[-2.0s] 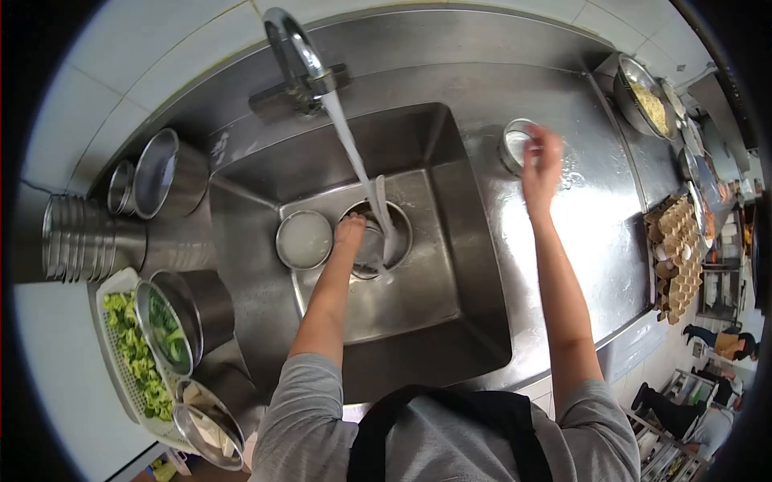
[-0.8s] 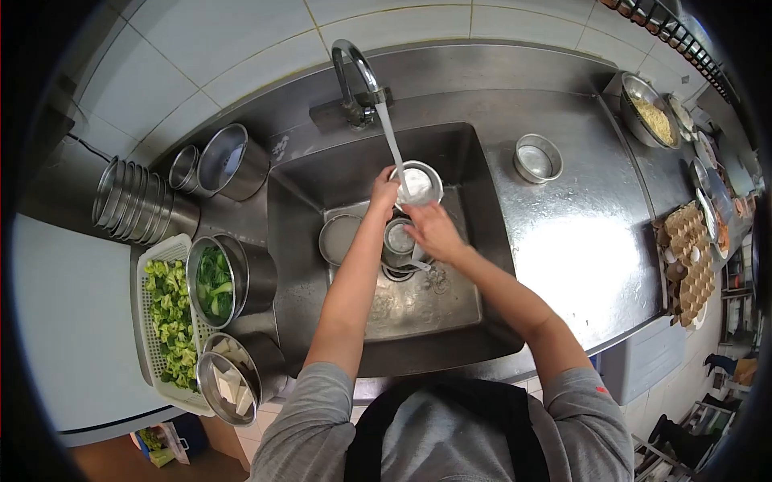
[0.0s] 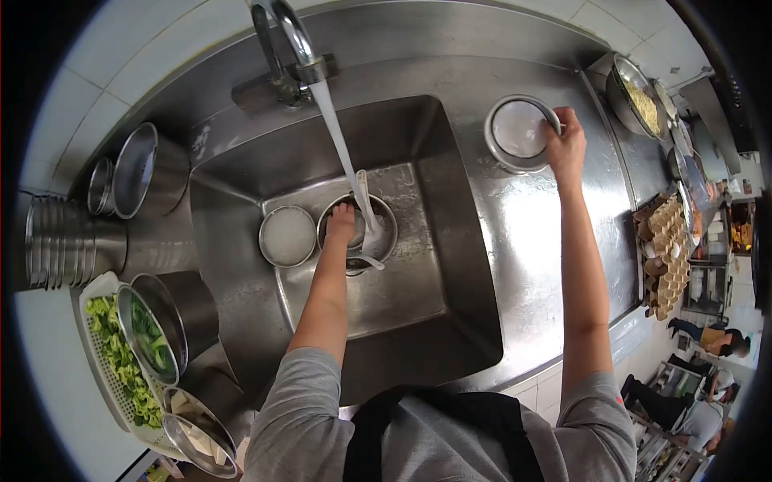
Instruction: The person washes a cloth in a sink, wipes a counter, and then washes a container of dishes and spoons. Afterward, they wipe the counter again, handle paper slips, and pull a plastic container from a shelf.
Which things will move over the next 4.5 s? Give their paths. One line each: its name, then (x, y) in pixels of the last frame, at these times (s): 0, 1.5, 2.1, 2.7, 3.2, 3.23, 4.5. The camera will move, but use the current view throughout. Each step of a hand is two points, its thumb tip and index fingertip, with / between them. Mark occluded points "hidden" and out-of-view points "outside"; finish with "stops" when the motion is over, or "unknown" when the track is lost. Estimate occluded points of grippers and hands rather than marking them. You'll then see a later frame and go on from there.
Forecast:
small steel bowl: (349, 229) (389, 171) (347, 191) (371, 187) (353, 188) (351, 184) (527, 139)
left hand: (350, 220)/(350, 209) (372, 160)/(360, 150) (330, 171)/(333, 163) (353, 169)/(360, 165) (347, 179)/(349, 168) (343, 177)/(344, 167) (335, 226)/(336, 221)
right hand: (546, 121)/(553, 113) (388, 198)/(387, 189) (378, 211)/(368, 199) (372, 241)/(361, 213) (351, 180)/(342, 172) (354, 174)/(347, 165) (544, 113)/(553, 90)

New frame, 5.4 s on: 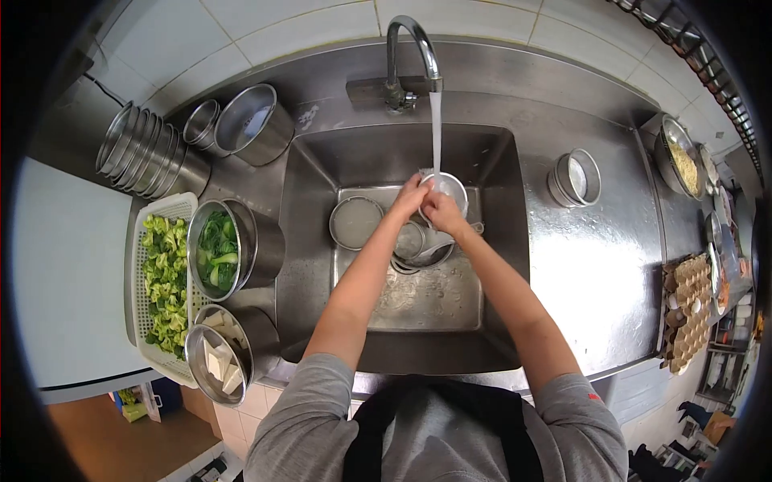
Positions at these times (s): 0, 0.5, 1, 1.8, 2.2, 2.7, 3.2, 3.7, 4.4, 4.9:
small steel bowl: (443, 196) (433, 180) (456, 183) (577, 178) (579, 179) (579, 179) (579, 179) hidden hidden hidden
small steel bowl: (408, 240) (408, 240) (413, 228) (411, 238) (413, 213) (454, 198) (435, 184) (594, 170) (584, 176) (584, 176)
small steel bowl: hidden hidden hidden hidden hidden hidden hidden (410, 239) (457, 195) (419, 197)
left hand: (431, 186)/(429, 179) (429, 176)/(431, 159) (409, 219)/(412, 206) (407, 229)/(409, 223) (403, 198)/(402, 196) (447, 188)/(446, 186) (426, 197)/(429, 175) (409, 230)/(415, 225) (448, 197)/(459, 183) (413, 202)/(410, 194)
right hand: (426, 205)/(423, 201) (442, 184)/(453, 161) (467, 179)/(463, 164) (591, 166)/(601, 149) (431, 182)/(425, 181) (453, 212)/(455, 212) (455, 175)/(452, 157) (616, 166)/(618, 170) (462, 205)/(469, 187) (432, 186)/(428, 172)

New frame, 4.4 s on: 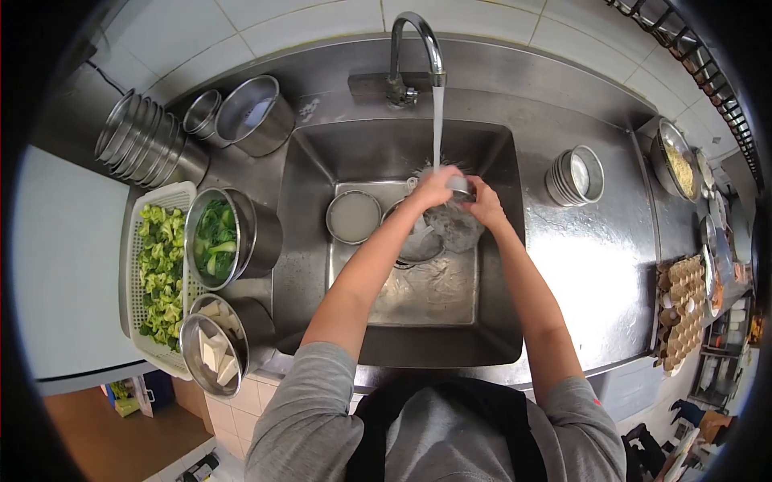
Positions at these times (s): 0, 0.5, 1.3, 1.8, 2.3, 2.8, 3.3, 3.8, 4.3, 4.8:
small steel bowl: (456, 189) (418, 190) (583, 173) stops
steel pot: (414, 234) (414, 234) (414, 234) (414, 234) (418, 230) (423, 247) (411, 205) (416, 210) (426, 229) (422, 230)
bunch of white rice paddles and utensils: (419, 231) (419, 231) (437, 230) (417, 220) (383, 231) (390, 270) (417, 252) (396, 244) (437, 226) (364, 220)
left hand: (446, 192)/(457, 178) (411, 196)/(409, 188) (435, 244)/(437, 231) (423, 211)/(421, 211) (392, 222)/(388, 222) (395, 259)/(393, 262) (409, 227)/(417, 222) (406, 238)/(400, 221) (451, 217)/(452, 213) (376, 209)/(375, 202)
right hand: (460, 199)/(467, 183) (431, 181)/(427, 166) (587, 141)/(597, 128) (428, 205)/(423, 202) (418, 197)/(413, 186) (438, 222)/(436, 211) (410, 238)/(408, 233) (443, 190)/(443, 181) (457, 222)/(459, 217) (448, 250)/(446, 249)

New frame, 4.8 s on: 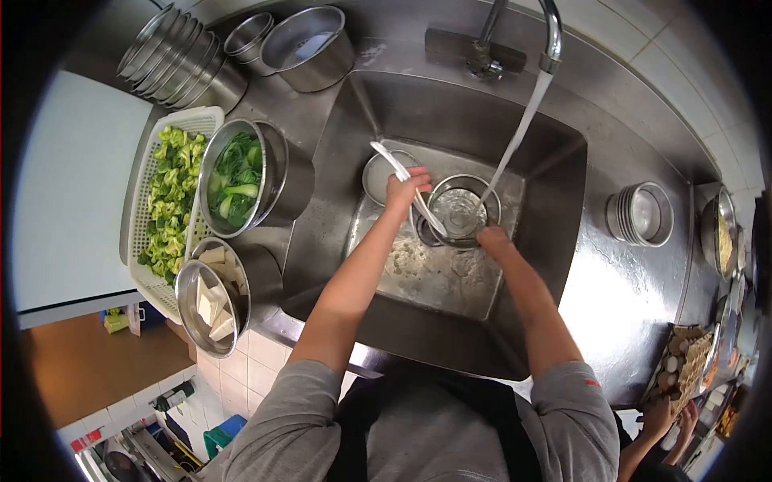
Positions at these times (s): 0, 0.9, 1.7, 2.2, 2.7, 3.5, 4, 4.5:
steel pot: (462, 211) (463, 212) (443, 192) (482, 198) (478, 236) (465, 260) stops
bunch of white rice paddles and utensils: (409, 189) (438, 176) (392, 193) (349, 229) (408, 196) (466, 172) stops
left hand: (424, 179)/(425, 172) (455, 163)/(456, 165) (408, 171)/(409, 170) (368, 209)/(368, 197) (423, 172)/(421, 168) (483, 149)/(481, 149) (459, 141)/(456, 141) (467, 150)/(462, 135)
right hand: (484, 241)/(482, 239) (475, 232)/(481, 237) (489, 184)/(488, 156) (535, 228)/(541, 184) (507, 252)/(509, 247) (484, 170)/(483, 168) (497, 172)/(498, 174) (502, 182)/(501, 174)

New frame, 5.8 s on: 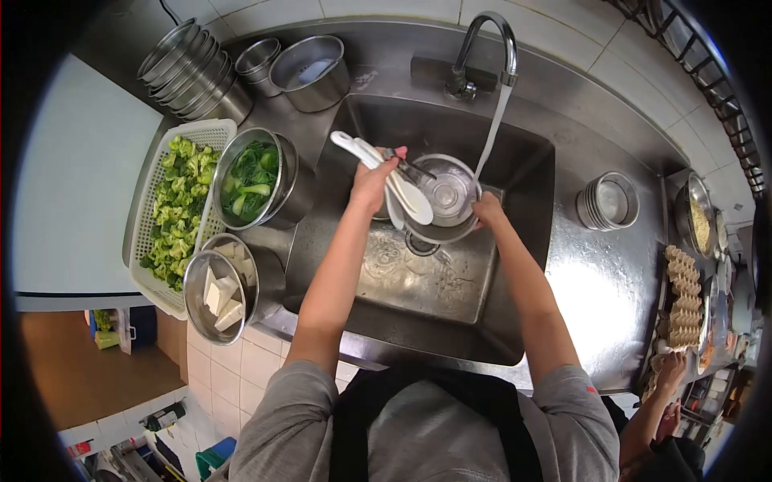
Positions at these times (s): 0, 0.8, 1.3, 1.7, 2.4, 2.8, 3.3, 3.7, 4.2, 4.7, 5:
small steel bowl: (613, 200) (613, 200) (613, 200) (613, 200) (611, 201) (588, 192) (461, 193) (443, 227) (444, 224) (436, 197) (446, 187)
steel pot: (439, 198) (471, 226) (457, 227) (461, 214) (458, 199) (477, 198) (472, 198) (450, 225) (448, 228) (445, 206) (453, 200)
bunch of white rice paddles and utensils: (386, 177) (367, 191) (421, 192) (423, 174) (448, 220) (456, 216) (444, 224) (421, 236) (423, 227) (414, 208) (415, 206)
left hand: (397, 160)/(394, 154) (381, 165)/(373, 166) (438, 181)/(429, 176) (439, 154)/(435, 155) (445, 237)/(447, 230) (457, 231)/(460, 226) (455, 236)/(459, 231) (435, 254)/(435, 248) (433, 257)/(431, 248) (434, 239)/(429, 233) (419, 189)/(387, 178)
right hand: (479, 205)/(481, 193) (503, 261)/(522, 226) (475, 259)/(482, 239) (477, 245)/(483, 230) (635, 199)/(646, 201) (594, 200)/(599, 191) (480, 200)/(490, 191) (502, 128)/(494, 114) (499, 141)/(501, 115) (456, 238)/(450, 237) (466, 234)/(465, 227)

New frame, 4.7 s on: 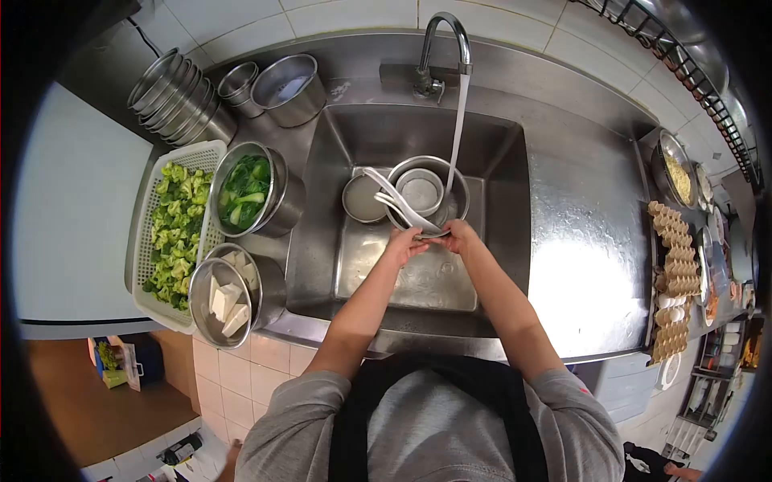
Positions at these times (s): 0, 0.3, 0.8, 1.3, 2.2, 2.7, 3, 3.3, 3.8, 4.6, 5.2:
small steel bowl: (419, 193) (427, 181) (422, 186) (418, 175) (419, 172) (423, 181) (419, 193) (417, 203) (421, 200) (433, 207) (434, 209)
steel pot: (427, 196) (433, 188) (433, 186) (428, 176) (430, 172) (433, 182) (430, 193) (427, 205) (429, 203) (437, 212) (437, 214)
bunch of white rice paddles and utensils: (399, 204) (399, 200) (400, 203) (391, 186) (392, 182) (397, 192) (402, 210) (405, 222) (405, 219) stops
left hand: (421, 229)/(417, 225) (400, 181)/(370, 178) (391, 194)/(350, 180) (380, 248)/(371, 235) (385, 235)/(383, 225) (378, 135)/(370, 117) (433, 112)/(427, 106) (441, 105)/(438, 103) stops
right hand: (442, 226)/(437, 226) (450, 219)/(449, 214) (445, 216)/(437, 214) (440, 204)/(432, 201) (445, 203)/(436, 200) (446, 212)/(436, 211) (443, 222)/(434, 219) (439, 233)/(432, 229) (444, 230)/(437, 228) (449, 238)/(441, 239) (449, 242)/(442, 239)

